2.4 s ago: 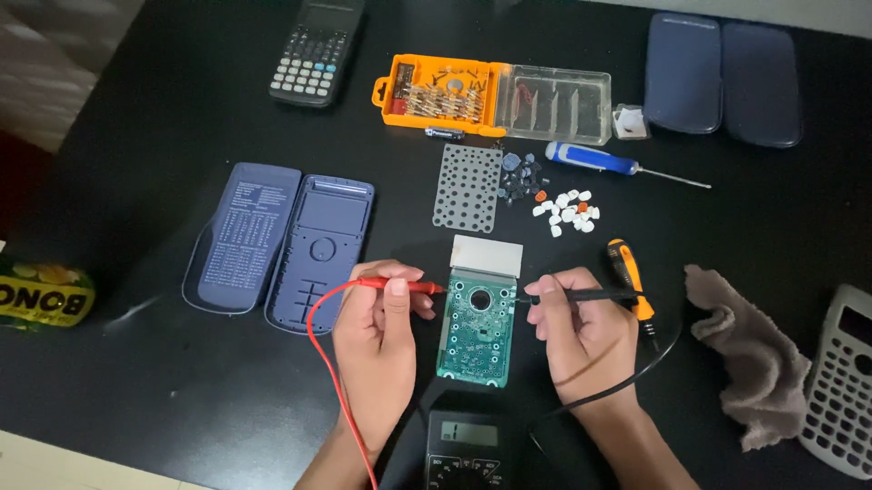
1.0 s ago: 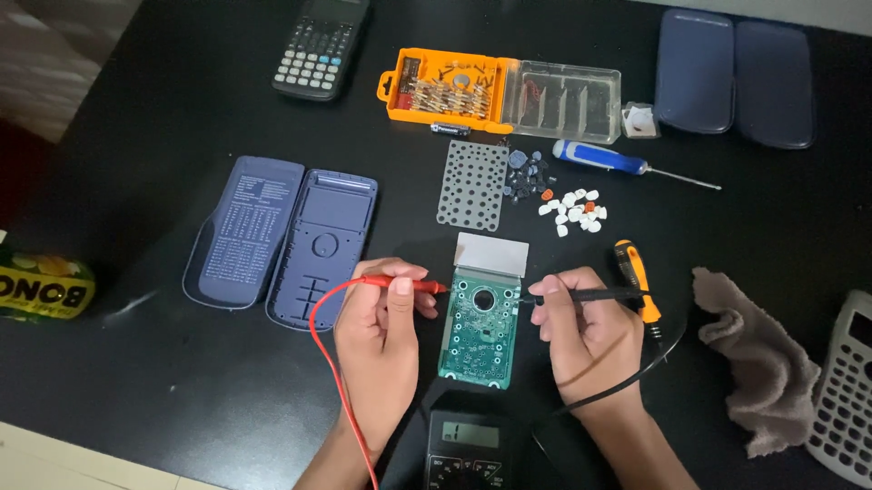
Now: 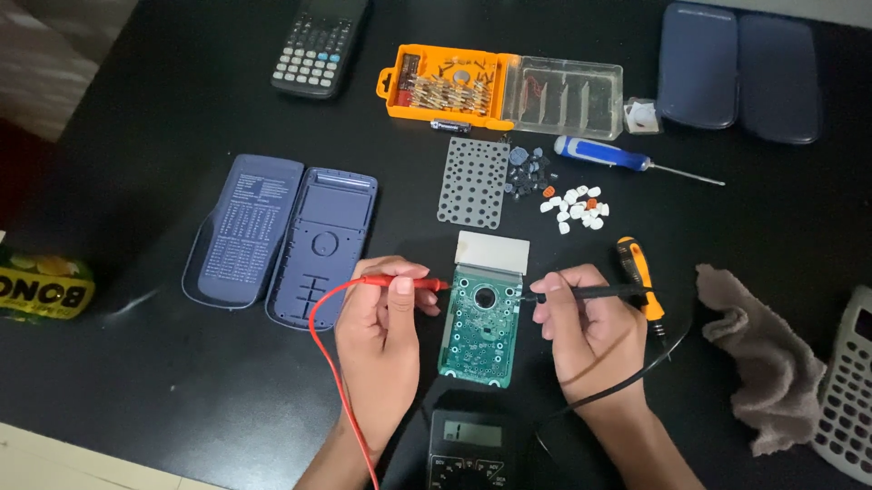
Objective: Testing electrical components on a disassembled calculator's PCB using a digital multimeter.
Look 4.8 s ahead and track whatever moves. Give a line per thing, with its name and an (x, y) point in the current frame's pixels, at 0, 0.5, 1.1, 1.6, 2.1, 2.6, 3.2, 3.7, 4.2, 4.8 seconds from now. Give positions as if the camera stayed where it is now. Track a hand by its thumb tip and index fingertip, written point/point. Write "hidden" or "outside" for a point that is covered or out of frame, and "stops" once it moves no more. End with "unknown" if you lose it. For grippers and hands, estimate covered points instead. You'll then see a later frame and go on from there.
left hand: (404, 279)/(426, 275) (405, 279)/(427, 277) (406, 279)/(428, 277) (405, 279)/(428, 279) (401, 279)/(425, 279) (399, 278)/(423, 277) (399, 276)/(421, 279) (399, 277)/(422, 280) (401, 278)/(422, 279) (388, 285)/(414, 294)

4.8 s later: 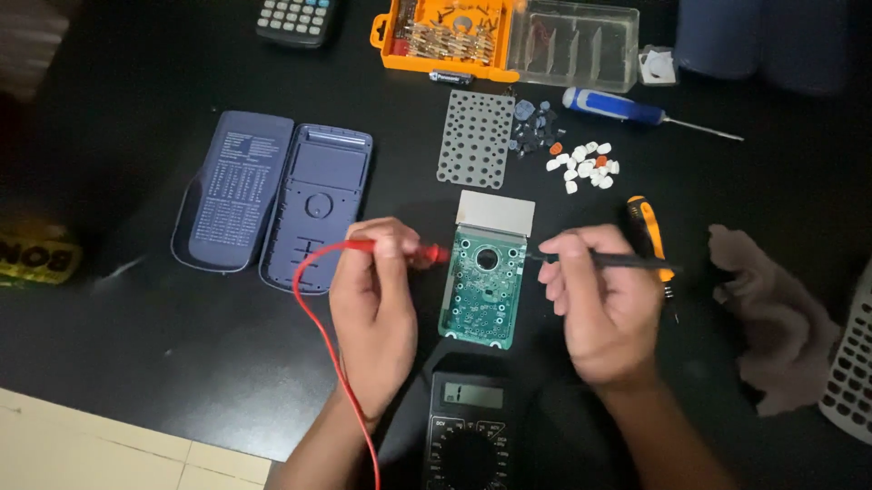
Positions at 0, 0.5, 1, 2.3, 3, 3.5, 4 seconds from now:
red multimeter probe: (398, 249) (404, 487) outside outside (377, 265) (401, 229) (403, 229)
black multimeter probe: (602, 260) (542, 341) (504, 374) (532, 358) (633, 252) (613, 252) (606, 257)
black digital multimeter: (469, 442) (470, 443) (463, 444) (466, 451) (480, 384) stops
left hand: (385, 244)/(412, 254) (492, 486)/(446, 472) (465, 474)/(435, 414) (481, 489)/outside (352, 256)/(421, 263) (397, 219)/(421, 218) (399, 221)/(424, 223)
right hand: (572, 242)/(548, 251) (499, 327)/(475, 339) (470, 354)/(456, 376) (491, 334)/(466, 360) (597, 223)/(580, 199) (580, 236)/(552, 246) (561, 244)/(539, 256)

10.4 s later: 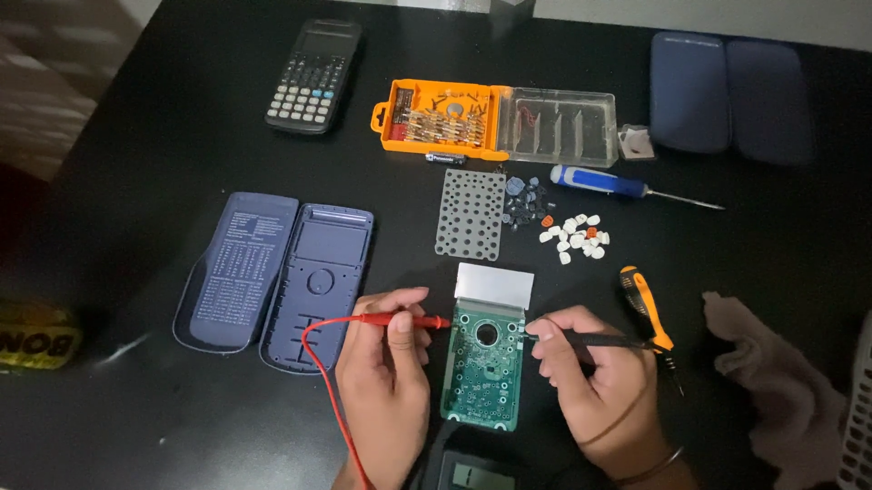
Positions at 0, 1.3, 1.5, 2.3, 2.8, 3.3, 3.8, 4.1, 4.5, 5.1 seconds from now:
red multimeter probe: (405, 320) (401, 322) (402, 323) (398, 323) (397, 323) (397, 323) (399, 325) (382, 336) (362, 486) outside
black multimeter probe: (591, 339) (592, 340) (591, 338) (593, 338) (594, 339) (595, 338) (591, 335) (599, 343) outside outside
black digital multimeter: (481, 479) (481, 479) (481, 479) (481, 479) (481, 479) (481, 479) (481, 479) (481, 479) outside outside
left hand: (399, 315)/(424, 297) (392, 314)/(423, 308) (395, 316)/(424, 310) (389, 316)/(418, 310) (388, 318)/(417, 312) (387, 317)/(418, 313) (389, 320)/(417, 314) (367, 334)/(400, 324) outside/(380, 470) outside/(382, 489)
right hand: (551, 328)/(531, 335) (550, 326)/(531, 334) (551, 326)/(530, 333) (551, 328)/(532, 334) (551, 327)/(532, 335) (550, 328)/(530, 332) (549, 327)/(533, 332) (559, 325)/(537, 324) outside outside

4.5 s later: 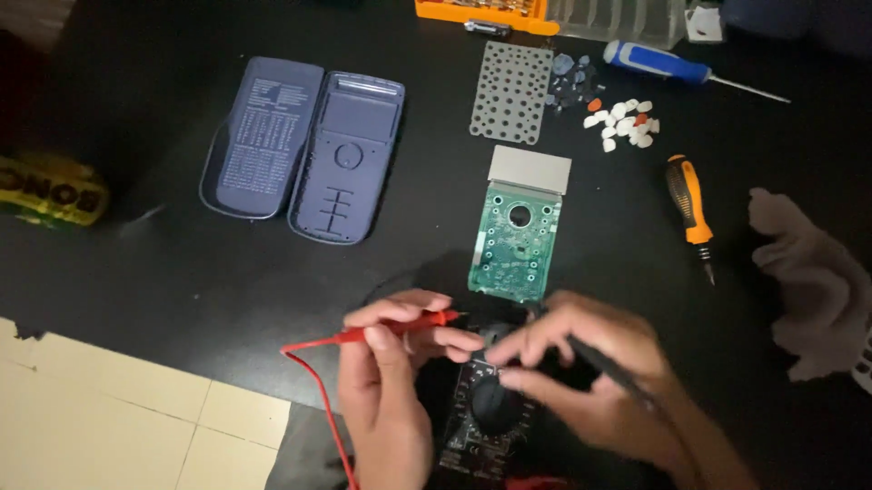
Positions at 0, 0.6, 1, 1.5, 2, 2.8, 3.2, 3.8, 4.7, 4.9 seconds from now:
red multimeter probe: (398, 327) (395, 345) (398, 345) (393, 274) (431, 188) (433, 189) (433, 189) (437, 189) (446, 192) (444, 184)
black multimeter probe: (589, 354) (569, 426) (572, 433) (685, 253) (643, 211) (649, 202) (645, 205) (636, 211) (621, 213) (622, 205)
black digital multimeter: (493, 403) (482, 408) (484, 405) (489, 368) stops
left hand: (374, 328)/(415, 317) (378, 355)/(416, 333) (379, 357)/(417, 335) (374, 275)/(414, 263) (427, 181)/(415, 139) (426, 183)/(433, 147) (429, 184)/(436, 149) (431, 184)/(443, 154) (444, 188)/(460, 171) (440, 187)/(456, 173)
right hand: (498, 366)/(527, 365) (485, 416)/(514, 414) (487, 417)/(509, 413) (677, 247)/(619, 199) (599, 200)/(583, 203) (615, 190)/(583, 206) (612, 192)/(585, 206) (599, 202)/(582, 209) stops

